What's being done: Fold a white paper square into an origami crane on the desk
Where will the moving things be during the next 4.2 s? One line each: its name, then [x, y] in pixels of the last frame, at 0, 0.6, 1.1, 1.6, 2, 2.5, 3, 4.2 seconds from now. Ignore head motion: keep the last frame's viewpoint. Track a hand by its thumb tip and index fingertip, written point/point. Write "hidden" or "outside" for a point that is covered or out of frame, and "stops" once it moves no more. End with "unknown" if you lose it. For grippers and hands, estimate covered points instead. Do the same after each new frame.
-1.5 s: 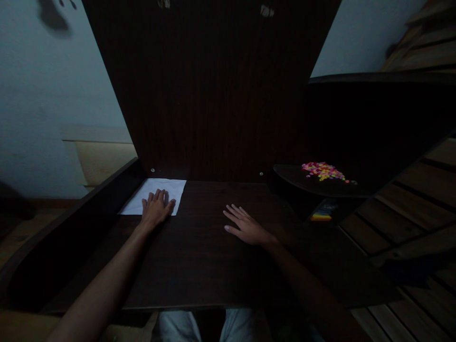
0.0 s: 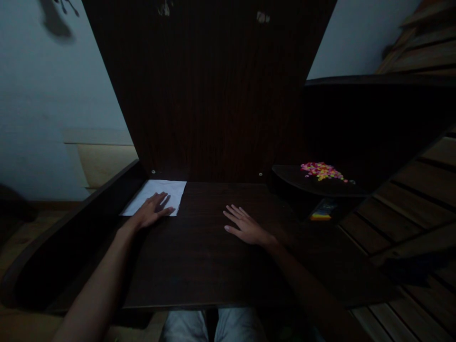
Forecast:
white paper square: [156, 197] [157, 197] [160, 195] [159, 195] [156, 177] [195, 200] [223, 206] [223, 210]
left hand: [172, 208]/[167, 195] [158, 214]/[155, 214] [151, 203]/[151, 204] [150, 201]/[148, 198] [136, 184]/[131, 182] [171, 191]/[168, 189] [194, 191]/[194, 193] [205, 210]/[207, 203]

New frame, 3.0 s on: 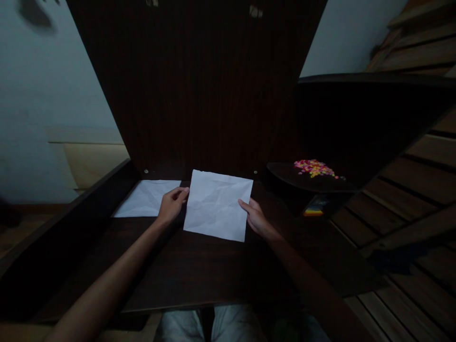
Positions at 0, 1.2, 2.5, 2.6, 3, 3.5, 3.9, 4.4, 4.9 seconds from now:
white paper square: [218, 205] [218, 208] [220, 233] [219, 229] [215, 224] [218, 219] [220, 217] [219, 210] [220, 208]
left hand: [188, 191]/[189, 193] [201, 210]/[202, 202] [207, 214]/[204, 214] [206, 211]/[200, 214] [204, 206]/[197, 215] [209, 220]/[208, 208] [209, 218]/[204, 199] [205, 212]/[203, 201] [202, 207]/[204, 199]
right hand: [239, 200]/[234, 195] [240, 199]/[237, 194] [224, 224]/[224, 221] [225, 222]/[226, 219] [224, 216]/[223, 216] [227, 210]/[226, 210] [230, 208]/[231, 200] [229, 209]/[229, 202] [233, 207]/[230, 203]

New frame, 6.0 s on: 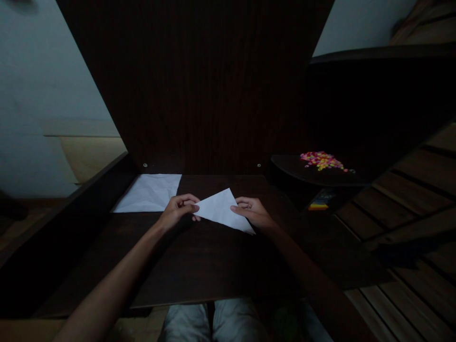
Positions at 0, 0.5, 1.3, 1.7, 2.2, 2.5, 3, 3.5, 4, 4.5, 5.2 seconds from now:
white paper square: [224, 210] [217, 220] [216, 203] [224, 212] [227, 215] [224, 218] [221, 210] [224, 208] [224, 212] [217, 210] [212, 213]
left hand: [201, 208]/[201, 205] [218, 229]/[215, 238] [218, 213]/[220, 216] [224, 226]/[225, 234] [225, 245]/[226, 243] [224, 224]/[224, 232] [214, 208]/[217, 212] [208, 208]/[213, 202] [214, 211]/[212, 205] [219, 222]/[218, 213] [223, 218]/[224, 220]
right hand: [231, 209]/[229, 208] [229, 220]/[226, 220] [233, 198]/[234, 208] [238, 193]/[239, 207] [243, 191]/[235, 203] [239, 194]/[236, 208] [225, 213]/[224, 216] [230, 208]/[226, 205] [228, 214]/[225, 199] [230, 205]/[234, 192] [228, 204]/[229, 219]

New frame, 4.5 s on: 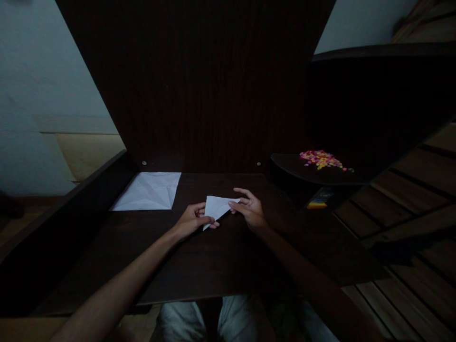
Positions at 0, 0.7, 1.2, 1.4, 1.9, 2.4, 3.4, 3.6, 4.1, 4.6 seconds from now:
white paper square: [217, 208] [211, 212] [211, 208] [212, 213] [213, 220] [216, 218] [217, 208] [217, 209] [216, 208] [214, 203]
left hand: [218, 221]/[218, 211] [223, 216]/[223, 218] [220, 211]/[223, 217] [218, 209]/[221, 220] [214, 207]/[215, 216] [215, 208]/[216, 213] [222, 217]/[221, 219] [221, 218]/[220, 223] [220, 216]/[217, 220] [215, 209]/[211, 215]
right hand: [230, 203]/[233, 190] [228, 202]/[229, 218] [227, 203]/[226, 218] [227, 204]/[228, 217] [230, 202]/[230, 215] [227, 204]/[230, 216] [228, 202]/[226, 214] [232, 198]/[231, 211] [233, 198]/[234, 206] [229, 204]/[230, 207]

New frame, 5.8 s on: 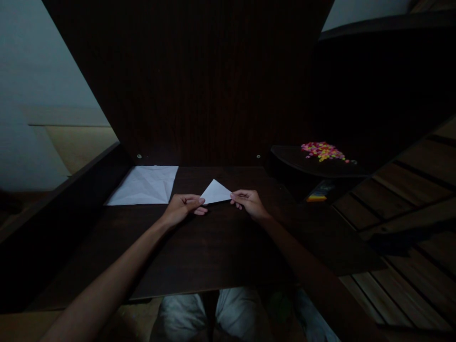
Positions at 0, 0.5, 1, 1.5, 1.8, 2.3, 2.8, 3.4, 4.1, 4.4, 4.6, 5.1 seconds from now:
white paper square: [215, 194] [218, 190] [218, 188] [218, 188] [219, 188] [216, 191] [214, 194] [211, 198] [205, 215] [206, 215] [210, 202] [210, 197]
left hand: [206, 201]/[206, 201] [205, 196]/[204, 203] [199, 191]/[203, 204] [196, 197]/[196, 200] [197, 197]/[196, 199] [202, 194]/[200, 205] [206, 201]/[202, 208] [210, 204]/[206, 209] [207, 202]/[206, 207] [207, 201]/[207, 202] [211, 205]/[213, 210] [210, 206]/[204, 188]
right hand: [230, 196]/[230, 199] [233, 193]/[232, 196] [233, 194]/[233, 197] [234, 192]/[234, 196] [234, 192]/[235, 198] [232, 194]/[233, 198] [230, 197]/[230, 199] [228, 198]/[228, 204] [223, 208]/[224, 213] [224, 204]/[224, 209] [227, 198]/[227, 204] [228, 197]/[229, 202]

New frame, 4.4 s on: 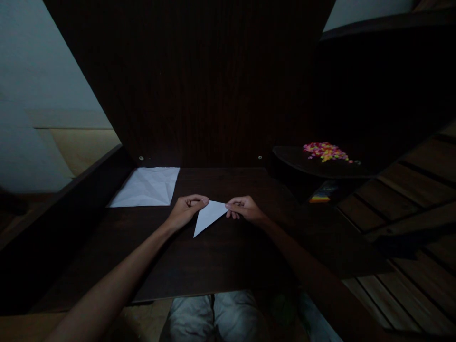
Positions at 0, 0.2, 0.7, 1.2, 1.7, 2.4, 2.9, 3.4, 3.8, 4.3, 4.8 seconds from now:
white paper square: [208, 217] [212, 203] [212, 198] [215, 195] [211, 187] [226, 213] [227, 229] [225, 226] [225, 225] [219, 209] [219, 208]
left hand: [209, 202]/[209, 203] [213, 206]/[215, 211] [211, 208]/[206, 189] [207, 201]/[205, 194] [199, 190]/[200, 199] [213, 207]/[214, 217] [218, 216]/[217, 217] [215, 214]/[214, 215] [215, 213]/[215, 214] [209, 202]/[208, 203] [208, 203]/[206, 202]
right hand: [225, 206]/[226, 210] [229, 200]/[228, 205] [229, 199]/[231, 204] [232, 195]/[232, 201] [230, 199]/[231, 204] [228, 204]/[228, 202] [221, 213]/[227, 215] [226, 201]/[229, 209] [226, 201]/[224, 205] [224, 208]/[224, 203] [225, 206]/[225, 205]

